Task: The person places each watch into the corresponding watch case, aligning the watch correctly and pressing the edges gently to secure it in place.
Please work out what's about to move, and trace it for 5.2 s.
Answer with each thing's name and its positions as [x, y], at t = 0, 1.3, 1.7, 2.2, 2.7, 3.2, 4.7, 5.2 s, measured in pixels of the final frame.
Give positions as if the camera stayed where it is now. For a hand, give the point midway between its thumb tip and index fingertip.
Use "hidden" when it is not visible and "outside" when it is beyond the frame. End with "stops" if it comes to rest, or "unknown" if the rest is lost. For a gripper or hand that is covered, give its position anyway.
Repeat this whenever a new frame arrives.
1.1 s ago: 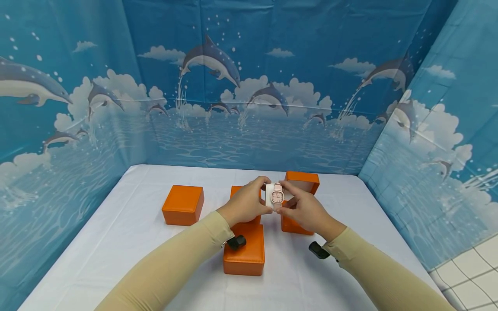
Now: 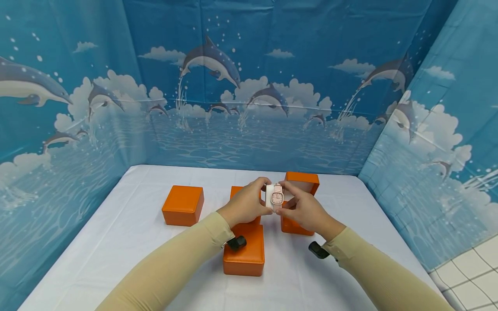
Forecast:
pink wristwatch: [277, 199] [277, 199] [277, 199] [277, 199] [277, 200] [276, 200] [280, 198] [288, 199]
white watch cushion: [274, 198] [274, 198] [274, 198] [275, 198] [275, 198] [274, 198] [279, 198] [286, 200]
left hand: [280, 198] [280, 198] [280, 199] [281, 199] [282, 200] [281, 199] [286, 197] [292, 199]
right hand: [285, 197] [284, 197] [283, 197] [283, 197] [282, 197] [282, 197] [291, 198] [297, 199]

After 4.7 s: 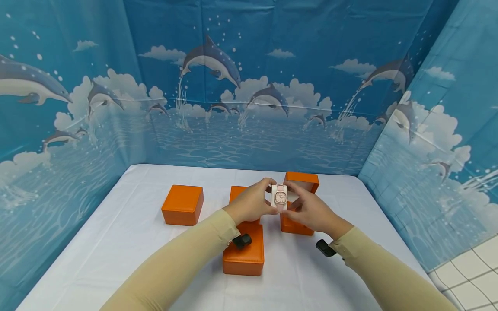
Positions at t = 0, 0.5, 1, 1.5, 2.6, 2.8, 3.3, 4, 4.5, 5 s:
pink wristwatch: [280, 198] [288, 199] [294, 201] [300, 204] [301, 212] stops
white watch cushion: [279, 198] [286, 200] [293, 202] [298, 205] [300, 214] stops
left hand: [286, 197] [292, 198] [297, 199] [303, 206] [302, 218] stops
right hand: [291, 197] [297, 199] [304, 201] [311, 206] [310, 214] stops

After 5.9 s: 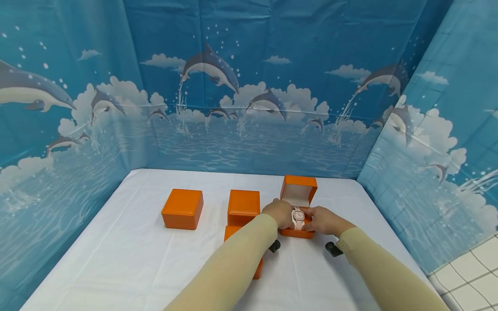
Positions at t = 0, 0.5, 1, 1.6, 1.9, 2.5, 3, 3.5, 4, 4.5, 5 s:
left hand: [302, 220] [300, 221] [300, 222] [299, 223] [299, 222] [299, 222] [299, 222] [300, 221] [301, 222] [300, 205] [294, 177]
right hand: [308, 221] [308, 221] [308, 222] [308, 222] [308, 222] [308, 221] [309, 220] [309, 220] [308, 219] [314, 215] [323, 175]

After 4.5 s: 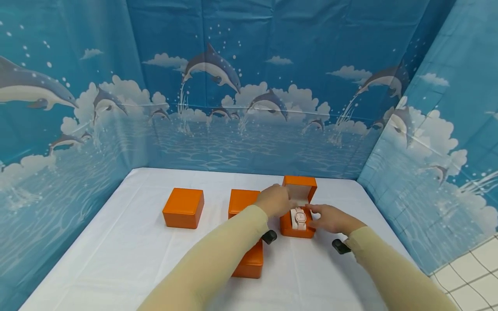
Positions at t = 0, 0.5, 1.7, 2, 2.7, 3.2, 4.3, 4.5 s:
left hand: [301, 205] [295, 177] [298, 184] [298, 186] [298, 192] [299, 195] [298, 203] [298, 206]
right hand: [314, 215] [323, 176] [320, 186] [320, 188] [320, 195] [320, 197] [322, 208] [322, 210]

